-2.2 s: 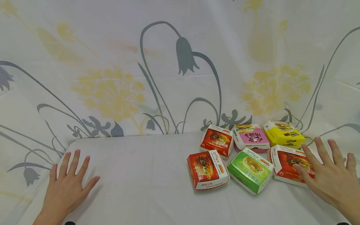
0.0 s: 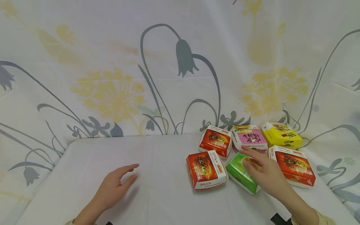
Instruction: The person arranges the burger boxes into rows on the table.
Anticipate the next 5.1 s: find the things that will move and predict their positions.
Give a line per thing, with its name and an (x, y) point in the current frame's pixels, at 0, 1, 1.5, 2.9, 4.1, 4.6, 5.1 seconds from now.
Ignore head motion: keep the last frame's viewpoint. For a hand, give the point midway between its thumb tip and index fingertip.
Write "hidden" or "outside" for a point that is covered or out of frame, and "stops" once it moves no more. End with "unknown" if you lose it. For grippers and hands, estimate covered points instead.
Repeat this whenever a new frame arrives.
red and white burger box: (206, 169) (206, 169) (205, 170) (190, 171) (165, 161) (158, 156) (156, 153)
left hand: (141, 170) (176, 171) (185, 170) (179, 171) (157, 160) (149, 155) (148, 152)
right hand: (240, 156) (217, 161) (212, 164) (200, 167) (177, 158) (169, 152) (168, 150)

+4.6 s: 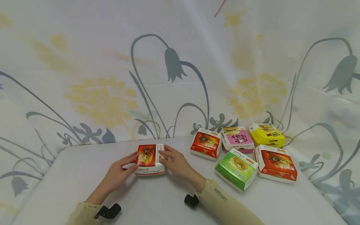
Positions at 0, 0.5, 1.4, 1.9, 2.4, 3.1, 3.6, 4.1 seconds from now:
left hand: (141, 158) (140, 156) (143, 150) (142, 148) (142, 148) (143, 148) (139, 148) (137, 154)
right hand: (161, 155) (160, 153) (157, 153) (156, 153) (163, 146) (158, 147) (158, 149) (157, 150)

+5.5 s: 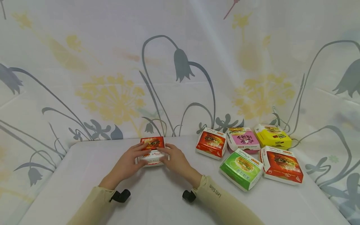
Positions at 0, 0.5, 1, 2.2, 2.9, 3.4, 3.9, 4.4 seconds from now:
red and white burger box: (212, 143) (212, 143) (212, 143) (212, 143) (210, 146) (203, 152) (196, 159) (191, 166)
right hand: (161, 153) (162, 153) (168, 151) (212, 129) (210, 136) (203, 142) (195, 149) (190, 156)

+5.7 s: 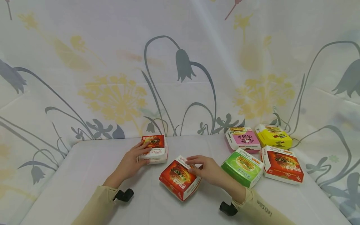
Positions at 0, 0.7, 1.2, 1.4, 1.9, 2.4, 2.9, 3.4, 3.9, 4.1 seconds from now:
red and white burger box: (181, 178) (178, 180) (175, 180) (174, 181) (173, 181) (173, 182) (173, 183) (172, 183) (167, 183) (167, 184)
left hand: (153, 154) (150, 154) (150, 164) (155, 169) (166, 177) (167, 180) (167, 180) (166, 181) (158, 180) (157, 179)
right hand: (188, 166) (186, 167) (184, 168) (182, 169) (180, 171) (180, 170) (179, 164) (180, 168) (179, 172) (177, 175)

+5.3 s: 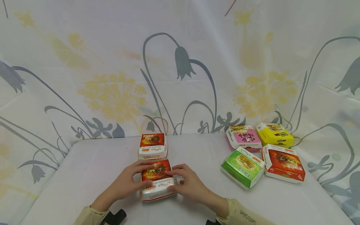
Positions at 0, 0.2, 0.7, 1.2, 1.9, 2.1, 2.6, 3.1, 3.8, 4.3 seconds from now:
right hand: (167, 179) (164, 180) (163, 178) (162, 178) (164, 178) (167, 176) (177, 165) (201, 145) (232, 128) (245, 126)

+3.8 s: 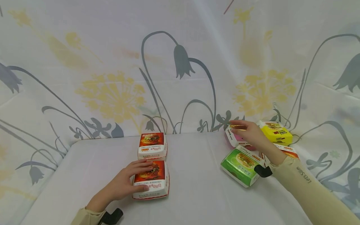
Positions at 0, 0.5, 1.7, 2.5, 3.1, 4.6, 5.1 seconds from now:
pink burger box: (242, 137) (242, 137) (237, 136) (225, 138) (215, 140) (193, 146) (193, 146)
right hand: (232, 126) (244, 125) (240, 133) (229, 134) (218, 135) (197, 141) (197, 141)

